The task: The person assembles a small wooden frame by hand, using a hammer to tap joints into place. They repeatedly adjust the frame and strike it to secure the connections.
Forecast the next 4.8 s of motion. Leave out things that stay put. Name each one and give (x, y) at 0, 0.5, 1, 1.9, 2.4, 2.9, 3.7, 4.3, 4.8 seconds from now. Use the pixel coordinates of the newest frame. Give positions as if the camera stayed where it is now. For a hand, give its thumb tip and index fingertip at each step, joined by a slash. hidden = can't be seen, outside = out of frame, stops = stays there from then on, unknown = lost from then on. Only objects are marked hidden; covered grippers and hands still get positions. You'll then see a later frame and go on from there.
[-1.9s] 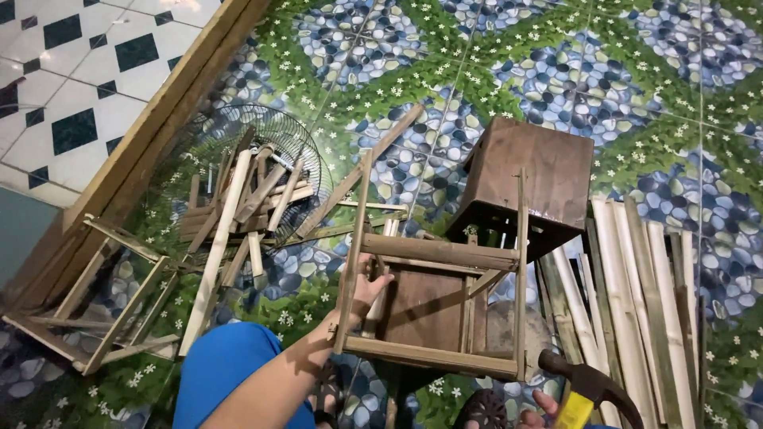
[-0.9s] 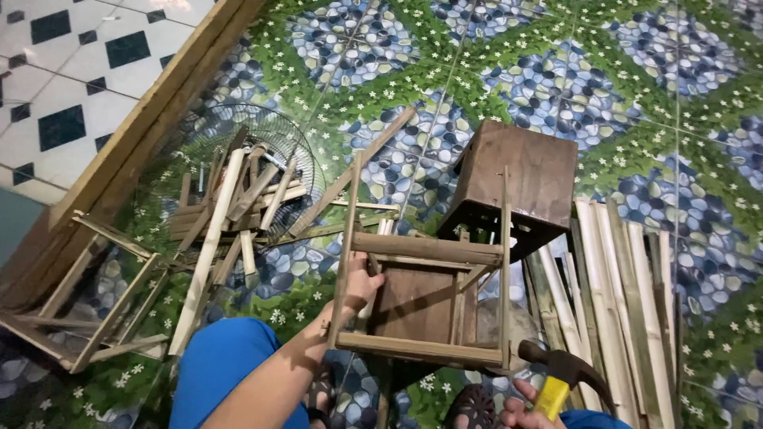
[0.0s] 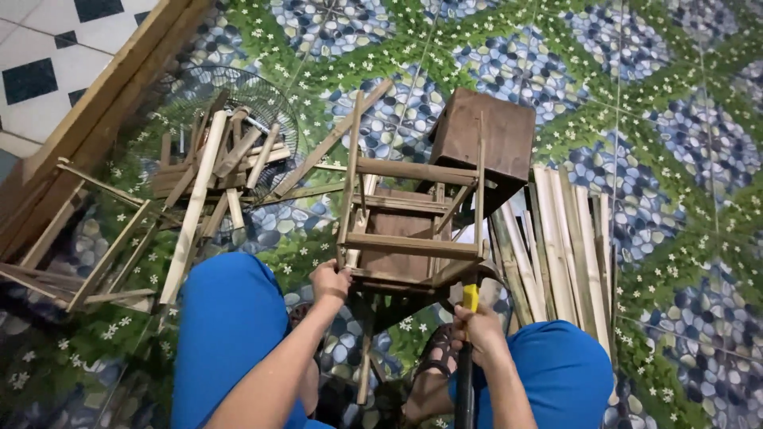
claw hammer with yellow and black handle: (470, 312) (469, 314) (500, 312) (404, 287) (397, 279) (390, 283) (395, 284) (405, 283) (485, 309)
small wooden frame with crossbars: (412, 218) (412, 218) (412, 218) (406, 227) (403, 224) (399, 227) (395, 228) (396, 230) (393, 243)
left hand: (345, 272)/(345, 265) (350, 264)/(350, 274) (348, 267)/(335, 230) (347, 260)/(347, 238) (347, 260)/(348, 240) (348, 260)/(347, 240) (348, 257)/(348, 242) (349, 261)/(350, 240) (317, 263)/(325, 260)
right hand: (461, 307)/(460, 310) (460, 312)/(459, 312) (483, 311)/(487, 313) (392, 303)/(402, 267) (390, 297)/(396, 264) (382, 300)/(387, 265) (381, 298)/(393, 265) (390, 298)/(405, 264) (451, 319)/(452, 304)

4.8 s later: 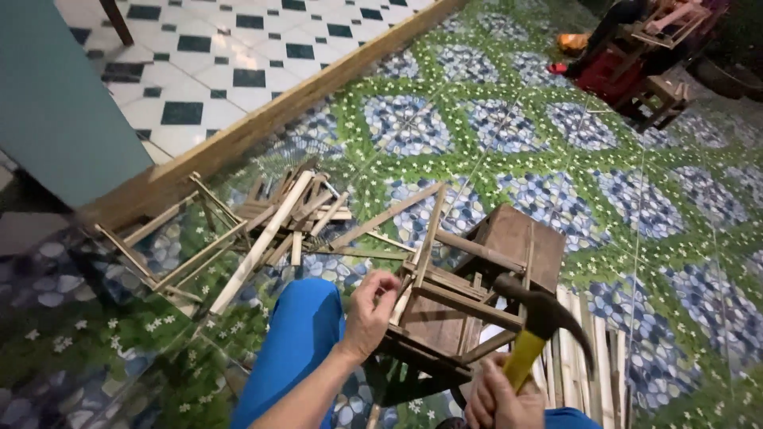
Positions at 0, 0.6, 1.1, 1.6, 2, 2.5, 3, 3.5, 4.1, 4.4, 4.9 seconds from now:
claw hammer with yellow and black handle: (520, 363) (484, 274) (473, 259) (474, 263) (475, 250) (435, 230) (421, 240) (423, 240) (423, 241) (423, 240) (432, 238)
small wooden frame with crossbars: (459, 292) (459, 292) (445, 257) (446, 258) (441, 273) (439, 304) (439, 302) (441, 300) (439, 301) (436, 299) (436, 294)
left hand: (393, 290)/(399, 289) (406, 217)/(415, 216) (413, 224)/(416, 231) (416, 227)/(422, 228) (418, 250)/(424, 245) (434, 266)/(436, 255) (436, 266)/(437, 263) (437, 264)/(437, 262) (436, 265)/(437, 264) (434, 262)/(433, 259) (434, 261)/(422, 260)
right hand: (489, 367)/(490, 356) (478, 288)/(473, 285) (468, 273)/(463, 257) (470, 277)/(466, 260) (476, 266)/(471, 248) (444, 232)/(428, 224) (430, 242)/(430, 242) (434, 246)/(434, 241) (437, 245)/(432, 239) (438, 243)/(440, 241) (442, 243)/(445, 237)

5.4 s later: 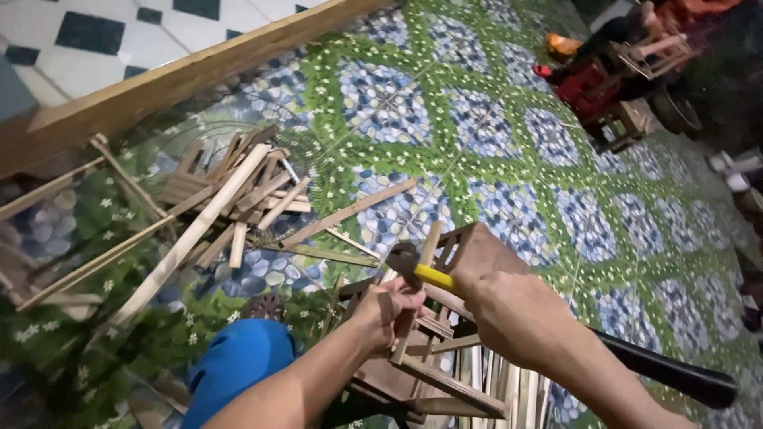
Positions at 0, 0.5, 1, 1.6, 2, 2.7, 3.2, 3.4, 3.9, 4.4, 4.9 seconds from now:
claw hammer with yellow and black handle: (459, 288) (607, 370) (551, 410) (554, 416) (554, 414) (553, 416) (542, 408) stops
small wooden frame with crossbars: (447, 346) (450, 350) (446, 336) (454, 342) (453, 344) (453, 343) (459, 341) stops
left hand: (422, 294)/(415, 280) (435, 285)/(421, 260) (437, 276)/(436, 250) (444, 281)/(445, 269) (447, 282)/(444, 246) (446, 281)/(442, 267) (451, 275)/(445, 261) stops
right hand: (468, 290)/(473, 295) (598, 378)/(593, 344) (543, 408)/(538, 399) (551, 414)/(539, 391) (552, 415)/(538, 393) (554, 414)/(538, 390) outside/(547, 390) stops

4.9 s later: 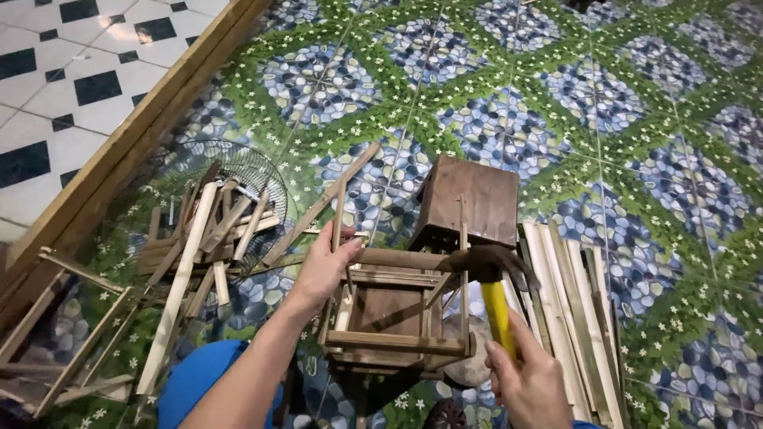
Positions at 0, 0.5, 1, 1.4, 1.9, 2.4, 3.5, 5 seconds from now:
claw hammer with yellow and black handle: (501, 327) (503, 326) (506, 328) (541, 322) (469, 379) (464, 370) (501, 318) (528, 336)
small wooden frame with crossbars: (395, 298) (396, 297) (399, 297) (402, 293) (403, 292) (401, 290) (395, 287) (387, 279)
left hand: (358, 242)/(357, 231) (358, 243)/(355, 226) (360, 243)/(356, 230) (355, 241)/(354, 233) (350, 240)/(348, 233) (346, 240)/(344, 234) (343, 238)/(341, 229) (347, 230)/(344, 229)
right hand: (491, 352)/(505, 309) (494, 352)/(514, 309) (495, 353)/(513, 310) (529, 336)/(532, 311) (466, 393)/(461, 376) (462, 380)/(459, 369) (502, 317)/(483, 300) (525, 332)/(514, 308)

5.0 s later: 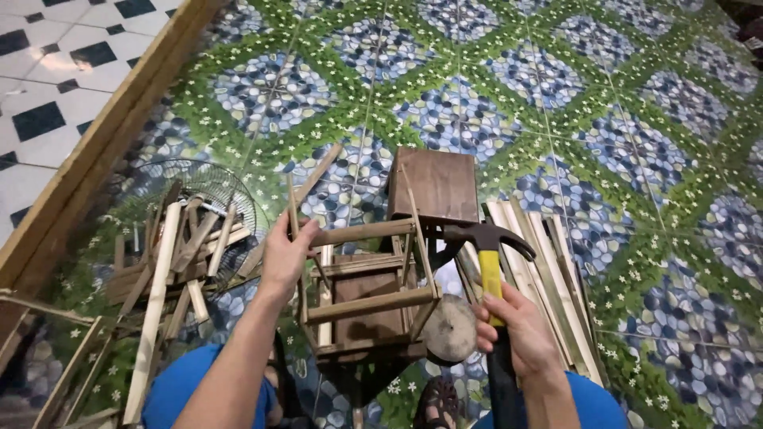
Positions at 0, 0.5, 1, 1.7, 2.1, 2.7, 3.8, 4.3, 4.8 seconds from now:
claw hammer with yellow and black handle: (492, 298) (486, 372) (447, 360) (447, 355) (500, 309) (471, 282) (470, 287) (481, 296) (497, 340)
left hand: (313, 224)/(311, 223) (282, 317)/(296, 316) (367, 337)/(371, 331) (375, 333)/(378, 338) (246, 283)/(257, 273) (311, 265)/(306, 240) (306, 265)/(287, 236) stops
right hand: (489, 294)/(478, 275) (479, 373)/(474, 355) (443, 368)/(446, 347) (446, 366)/(448, 343) (489, 306)/(489, 309) (466, 278)/(455, 275) (464, 285)/(451, 280) (477, 297)/(463, 291) (493, 343)/(478, 330)

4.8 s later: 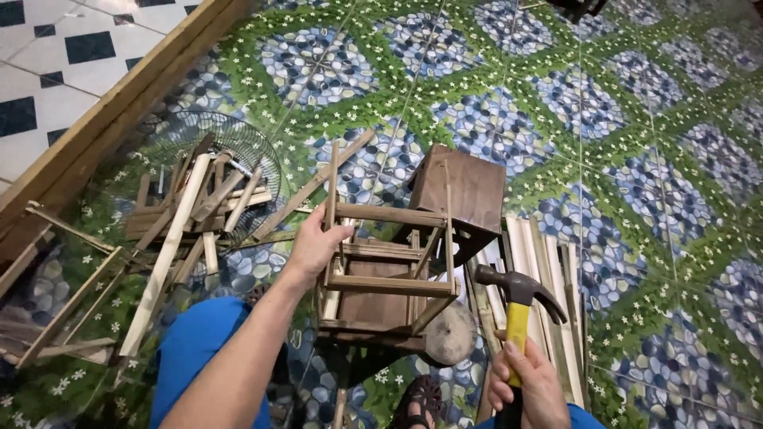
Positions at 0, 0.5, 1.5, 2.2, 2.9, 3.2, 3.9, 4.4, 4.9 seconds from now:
claw hammer with yellow and black handle: (515, 343) (521, 344) (501, 356) (516, 356) (454, 362) (452, 358) (456, 353) (472, 333) (459, 284)
left hand: (349, 233)/(332, 199) (349, 232)/(331, 197) (349, 230)/(338, 201) (308, 216)/(314, 214) (386, 319)/(391, 314) (392, 321)/(392, 317) (388, 325)/(386, 324) (342, 370)/(342, 378) (338, 281)/(321, 283)
right hand: (511, 345)/(496, 331) (517, 347)/(504, 333) (487, 370)/(488, 348) (506, 361)/(505, 344) (450, 366)/(449, 355) (448, 365)/(447, 354) (452, 361)/(454, 345) (468, 339)/(471, 323) (455, 289)/(459, 280)

